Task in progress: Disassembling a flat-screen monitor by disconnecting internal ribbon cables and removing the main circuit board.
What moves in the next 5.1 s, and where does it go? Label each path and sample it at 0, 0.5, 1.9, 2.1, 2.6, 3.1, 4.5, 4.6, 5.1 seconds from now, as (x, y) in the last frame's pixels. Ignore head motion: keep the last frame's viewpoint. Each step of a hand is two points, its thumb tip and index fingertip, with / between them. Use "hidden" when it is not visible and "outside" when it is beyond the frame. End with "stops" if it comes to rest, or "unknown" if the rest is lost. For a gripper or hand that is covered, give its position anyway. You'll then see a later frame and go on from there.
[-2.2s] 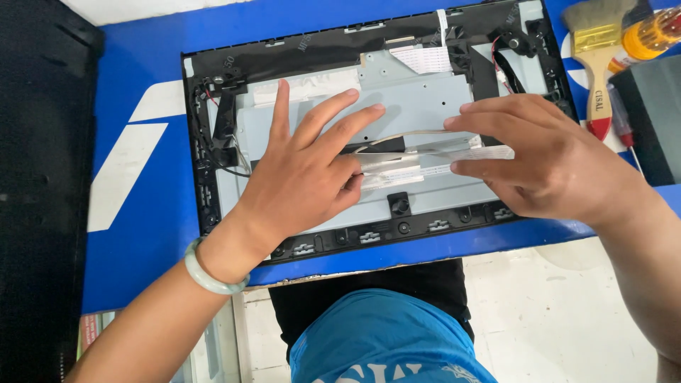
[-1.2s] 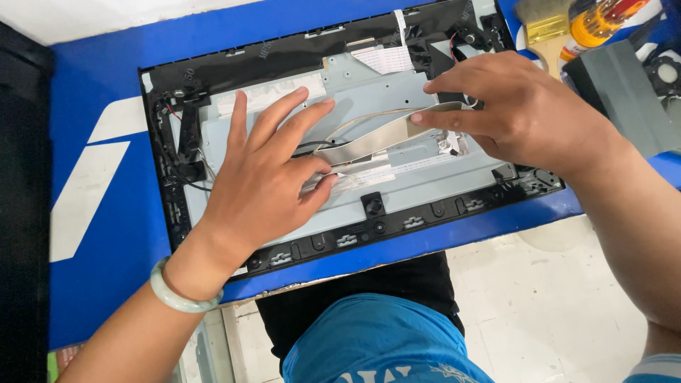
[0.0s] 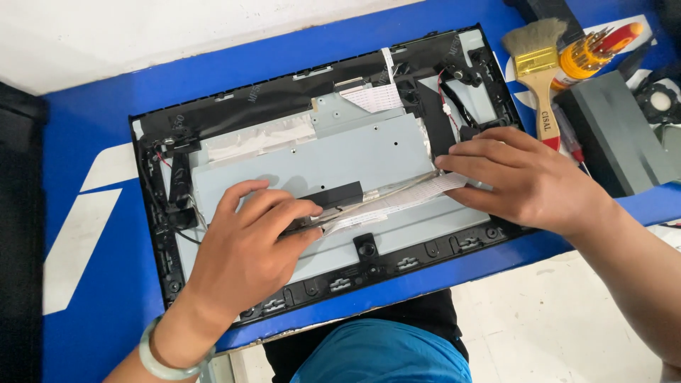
wide white ribbon cable: (399, 198) (404, 196) (407, 210) (402, 212) (387, 214) stops
thin grey cable: (388, 191) (393, 181) (408, 207) (412, 208) (418, 201) (417, 209) stops
thin black cable: hidden hidden (341, 226) (343, 228) (347, 232) (339, 255) stops
black insulating film strip: (311, 86) (311, 86) (311, 86) (311, 86) (314, 88) (320, 89) (341, 81) (340, 77) (337, 85)
left hand: (313, 223)/(309, 238) (307, 216)/(314, 225) (319, 248)/(312, 259) (322, 257)/(320, 261) (320, 279)/(337, 271) (271, 187)/(277, 178) (314, 90)/(314, 94) (319, 83)/(315, 88) (319, 84)/(315, 81)
right hand: (457, 188)/(454, 187) (455, 174)/(470, 177) (486, 173)/(461, 169) (476, 162)/(457, 173) (379, 84)/(372, 72) (360, 80)/(354, 82) (376, 77)/(358, 80) (373, 78)/(361, 79) (351, 84)/(354, 74)

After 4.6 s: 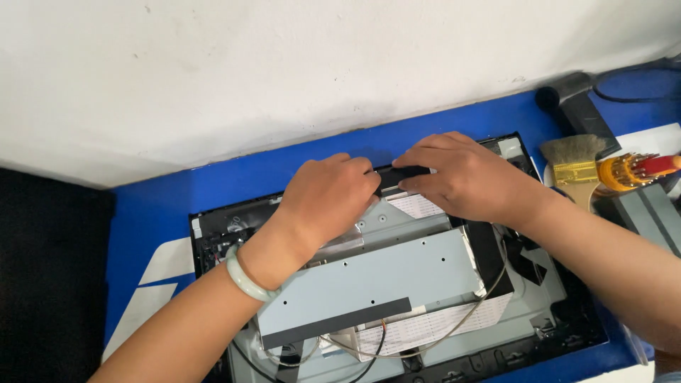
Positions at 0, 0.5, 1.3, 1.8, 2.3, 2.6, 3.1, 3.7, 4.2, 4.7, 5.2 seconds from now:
black insulating film strip: (383, 178) (374, 180) (374, 178) (376, 178) (382, 173) (383, 171) (392, 171) (403, 170) (400, 171) (403, 172) (396, 171)
left hand: (366, 190)/(361, 192) (365, 190)/(362, 186) (364, 190)/(359, 186) (363, 187)/(359, 192) (373, 185)/(363, 191) (369, 190)/(364, 195) (378, 196)/(366, 203) (380, 200)/(377, 210) (386, 199)/(384, 202) (383, 203)/(382, 201) (365, 192)/(364, 200)
right hand: (417, 187)/(407, 189) (393, 185)/(397, 176) (384, 186)/(389, 172) (392, 190)/(384, 170) (416, 186)/(416, 185) (421, 190)/(413, 185) (414, 184)/(411, 185) (408, 185)/(409, 183) (404, 195)/(407, 186) (414, 187)/(417, 184) (409, 199)/(422, 198)

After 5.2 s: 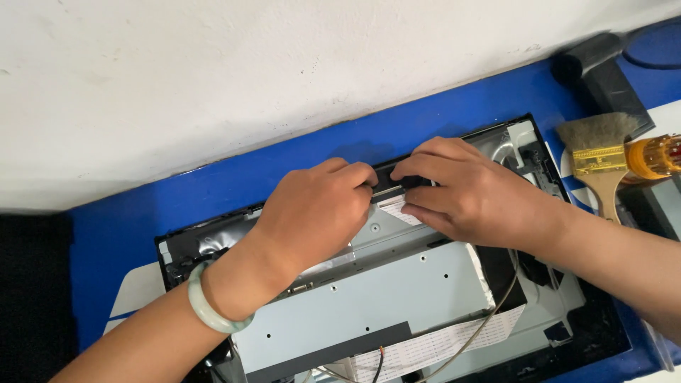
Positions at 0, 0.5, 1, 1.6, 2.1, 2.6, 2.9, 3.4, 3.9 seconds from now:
black insulating film strip: (383, 178) (375, 181) stops
left hand: (351, 196)/(351, 206) (363, 195)/(368, 192) (363, 204)/(371, 187) (364, 203)/(365, 181) (358, 198)/(361, 179) (359, 199)/(360, 182) (356, 198)/(360, 181) (357, 197)/(360, 179) (357, 201)/(362, 175)
right hand: (400, 206)/(416, 205) (402, 202)/(410, 199) (404, 195)/(410, 194) (383, 201)/(390, 176) (385, 193)/(382, 168) (385, 187)/(377, 167) (381, 198)/(370, 161) (385, 194)/(376, 166) (399, 202)/(380, 167)

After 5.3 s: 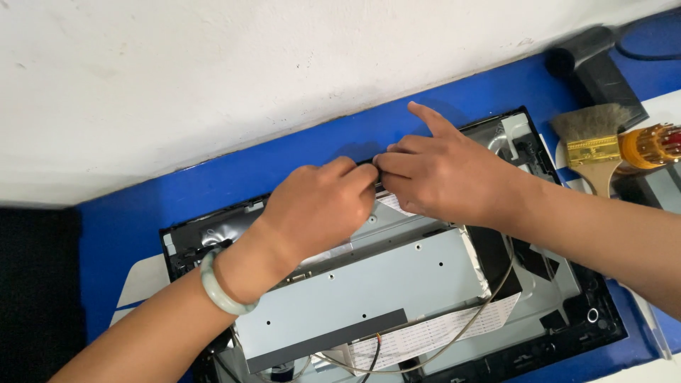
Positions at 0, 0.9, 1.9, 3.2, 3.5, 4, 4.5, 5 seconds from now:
left hand: (349, 184)/(354, 199) (348, 182)/(346, 203) (363, 187)/(352, 198) (369, 188)/(358, 188) (368, 188)/(357, 186) (368, 193)/(357, 191) stops
right hand: (393, 175)/(406, 187) (407, 183)/(414, 185) (403, 182)/(401, 180) (406, 175)/(405, 175) stops

